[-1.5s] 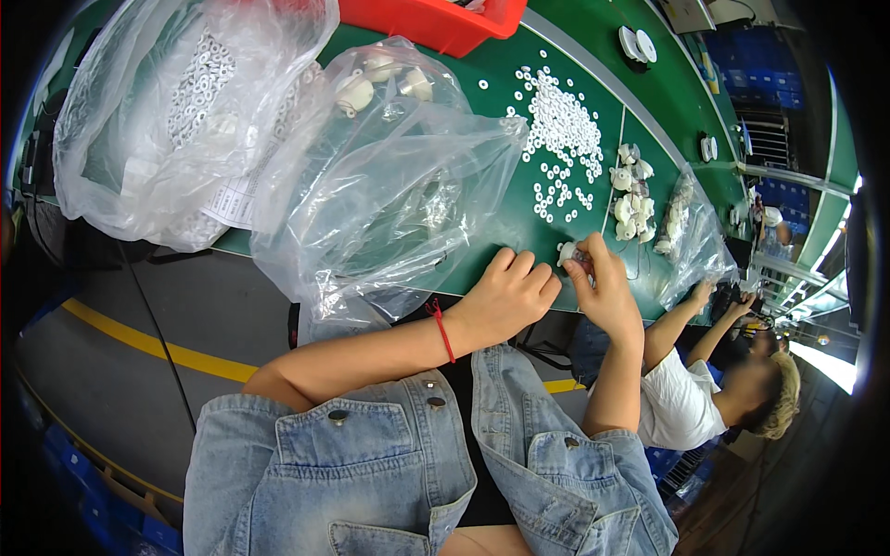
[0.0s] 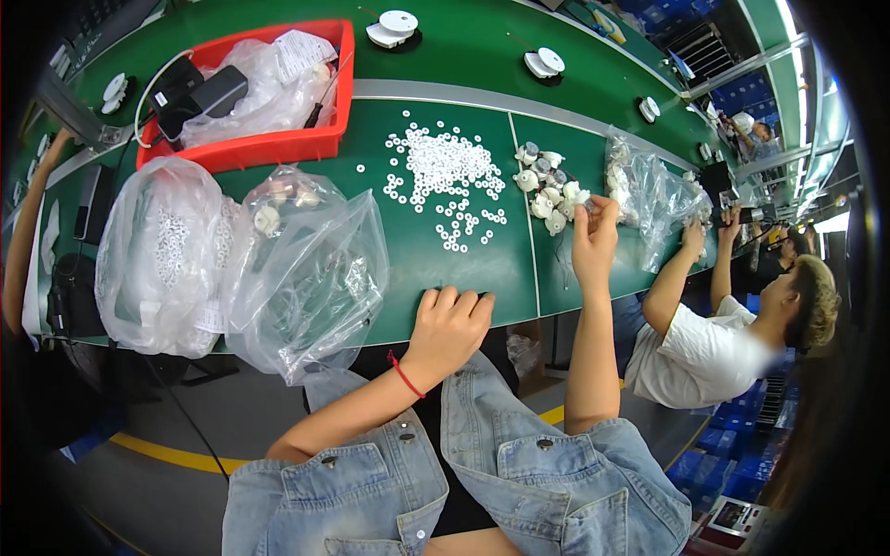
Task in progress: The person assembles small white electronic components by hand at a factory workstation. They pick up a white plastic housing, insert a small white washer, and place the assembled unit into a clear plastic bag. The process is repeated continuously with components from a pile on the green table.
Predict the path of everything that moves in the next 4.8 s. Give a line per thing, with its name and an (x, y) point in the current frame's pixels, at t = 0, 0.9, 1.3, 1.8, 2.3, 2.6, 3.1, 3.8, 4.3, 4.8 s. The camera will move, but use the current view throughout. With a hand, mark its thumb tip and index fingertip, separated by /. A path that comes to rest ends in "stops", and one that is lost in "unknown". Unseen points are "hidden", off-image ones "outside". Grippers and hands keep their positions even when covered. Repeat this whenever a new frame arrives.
small white motor with wire: hidden hidden hidden hidden hidden hidden hidden (430, 152) (522, 237) (472, 313)
small white motor with wire: hidden hidden hidden hidden hidden hidden (278, 304) (180, 286) (316, 337) (446, 368)
clear plastic bag of motors: (306, 271) (287, 233) (297, 222) (294, 248) (284, 197) (286, 212) (293, 216) (318, 250) stops
left hand: (483, 310)/(486, 300) (266, 242)/(259, 207) (286, 234)/(266, 214) (289, 321)/(276, 311) (278, 212)/(267, 209) (279, 221)/(272, 201) (296, 316)/(282, 284) (153, 270)/(182, 270) (342, 415)/(353, 441) (459, 317)/(474, 324)
right hand: (580, 206)/(589, 202) (309, 278)/(289, 254) (304, 237)/(301, 203) (322, 272)/(308, 236) (275, 211)/(277, 209) (269, 219)/(270, 214) (287, 207)/(284, 176) (468, 150)/(421, 127) (552, 241)/(516, 228) (458, 336)/(474, 303)

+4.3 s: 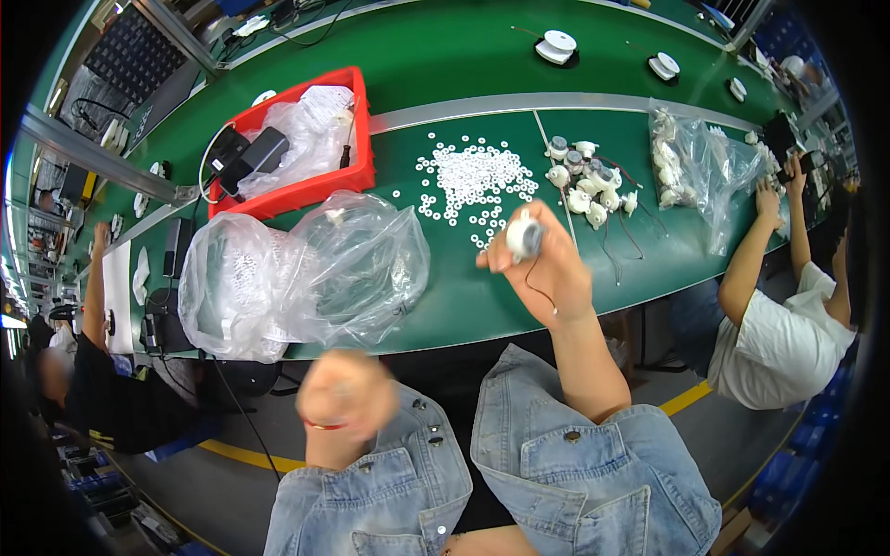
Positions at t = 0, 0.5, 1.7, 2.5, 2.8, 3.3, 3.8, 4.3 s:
small white motor with wire: (524, 238) (493, 317) (499, 317) (536, 270) (548, 244) (550, 229) stops
small white motor with wire: (345, 341) (466, 369) hidden hidden hidden hidden hidden hidden
left hand: (340, 397)/(356, 422) (473, 321)/(499, 327) (506, 341)/(524, 335) (525, 313)/(517, 306) (533, 304)/(526, 286) stops
right hand: (554, 237)/(520, 230) (483, 340)/(493, 306) (500, 334)/(504, 303) (534, 277)/(541, 261) (548, 236)/(549, 236) (549, 227)/(552, 221) stops

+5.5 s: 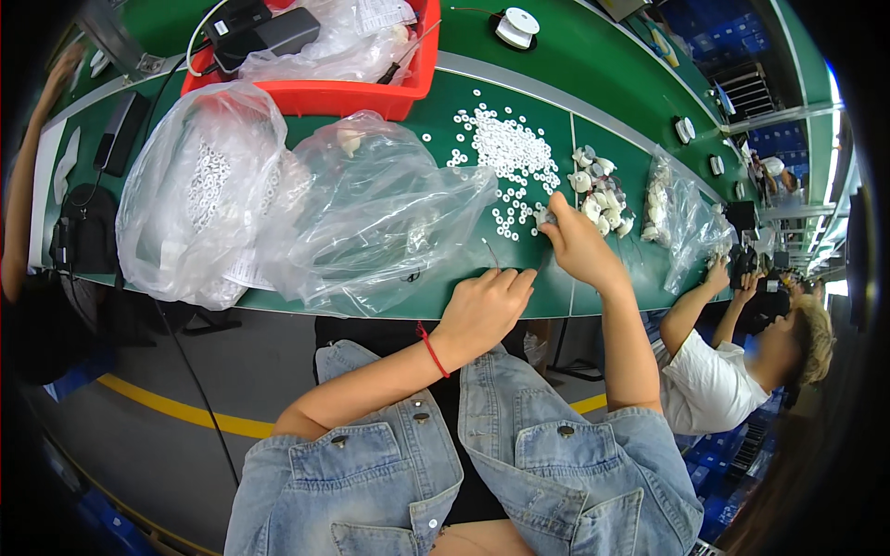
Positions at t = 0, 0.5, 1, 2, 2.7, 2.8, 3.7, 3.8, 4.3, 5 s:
small white motor with wire: (545, 218) (538, 215) (558, 230) (540, 232) (549, 261) (550, 260) (549, 254) (549, 256) (546, 259) (552, 241)
left hand: (527, 291)/(528, 273) (522, 290)/(527, 273) (523, 291)/(527, 273) (522, 293)/(526, 273) (525, 294)/(527, 281) (525, 294)/(527, 281) (537, 299)/(539, 290) (536, 300)/(539, 289) (527, 291)/(544, 261) (532, 291)/(536, 280)
right hand: (544, 227)/(554, 211) (534, 226)/(545, 210) (565, 224)/(561, 227) (542, 222)/(552, 230) (548, 268)/(555, 254) (548, 267)/(555, 254) (567, 245)/(560, 248) (567, 245)/(558, 250) (567, 250)/(552, 254) (551, 248)/(557, 233)

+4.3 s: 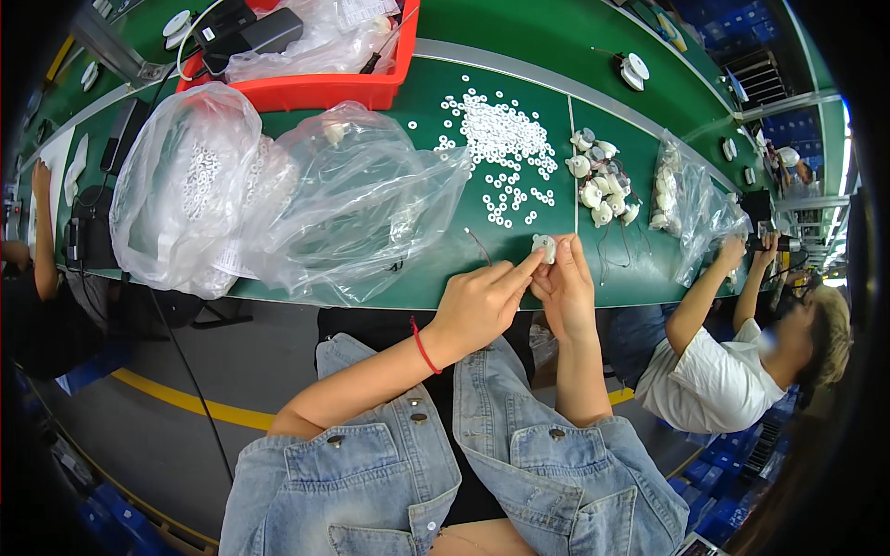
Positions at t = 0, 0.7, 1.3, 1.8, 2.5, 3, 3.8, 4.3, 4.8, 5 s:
small white motor with wire: (544, 249) (552, 230) (550, 227) (550, 228) (548, 225) (544, 225) (559, 243) (574, 283) (626, 192) (636, 175)
left hand: (523, 282)/(540, 250) (529, 283)/(533, 271) (531, 286)/(534, 270) (535, 289)/(536, 271) (536, 289)/(537, 271) (537, 291)/(536, 277) (524, 270)/(527, 256) (515, 276)/(522, 265) (504, 305)/(516, 265) (509, 304)/(522, 282)
right hand: (566, 239)/(551, 244) (550, 237)/(557, 222) (551, 223)/(560, 219) (548, 228)/(560, 223) (547, 228)/(560, 223) (543, 230)/(551, 219) (578, 233)/(562, 241) (608, 269)/(574, 272) (622, 191)/(635, 186) (632, 173)/(640, 175)

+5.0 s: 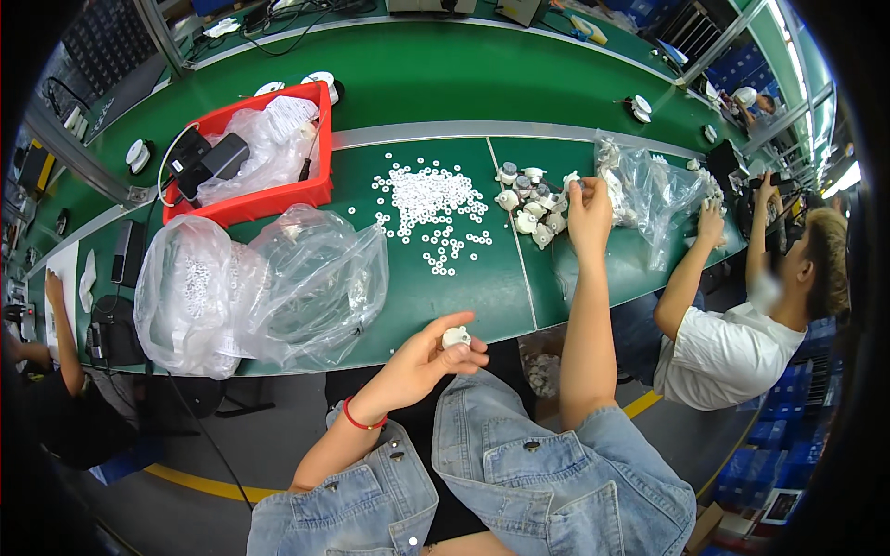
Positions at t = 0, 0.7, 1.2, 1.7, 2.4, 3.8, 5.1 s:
small white motor with wire: (456, 339) (452, 321) (471, 301) (489, 282) (493, 272) (478, 269) (461, 269)
left hand: (462, 341)/(476, 319) (433, 306)/(445, 285) (452, 322)/(453, 308) (472, 327)/(469, 324) (479, 313)/(477, 309) (481, 313)/(471, 318) (482, 315)/(475, 320)
right hand: (568, 185)/(578, 183) (440, 346)/(440, 309) (465, 317)/(473, 285) (488, 289)/(494, 278) (490, 270)/(498, 265) (476, 272)/(483, 259) (473, 274)/(462, 267)

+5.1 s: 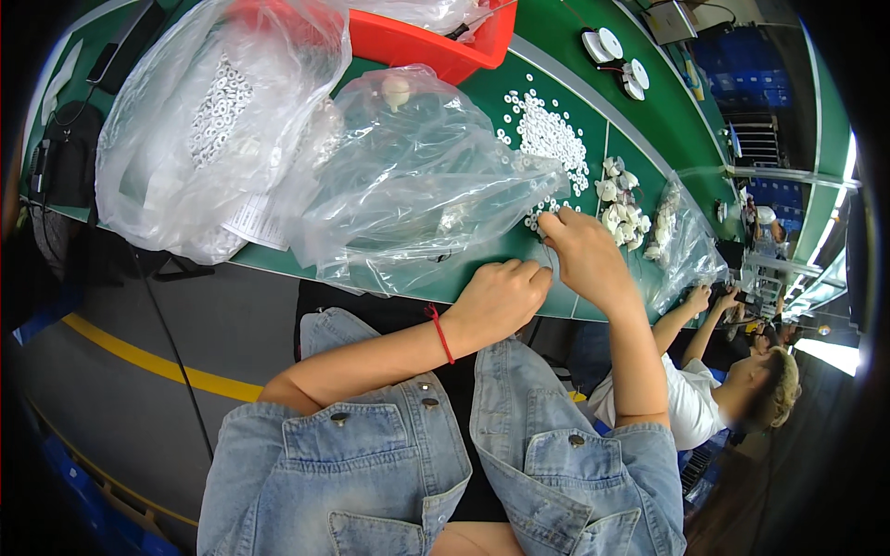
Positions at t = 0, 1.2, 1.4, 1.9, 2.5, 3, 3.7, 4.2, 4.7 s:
small white motor with wire: (545, 232) (556, 255) (562, 254) (580, 225) (571, 226) (568, 250) (570, 247) (572, 229) (573, 228)
left hand: (541, 286)/(532, 288) (537, 273)/(525, 273) (539, 281)/(527, 281) (542, 280)/(536, 275) (543, 282)/(536, 277) (545, 293)/(539, 289) (549, 306)/(547, 298) (548, 300)/(545, 290) (548, 300)/(545, 289)
right hand: (553, 243)/(549, 231) (564, 257)/(566, 251) (569, 255)/(570, 250) (582, 228)/(588, 223) (570, 235)/(577, 226) (567, 253)/(573, 242) (574, 243)/(575, 244) (574, 226)/(578, 226) (573, 225)/(580, 225)

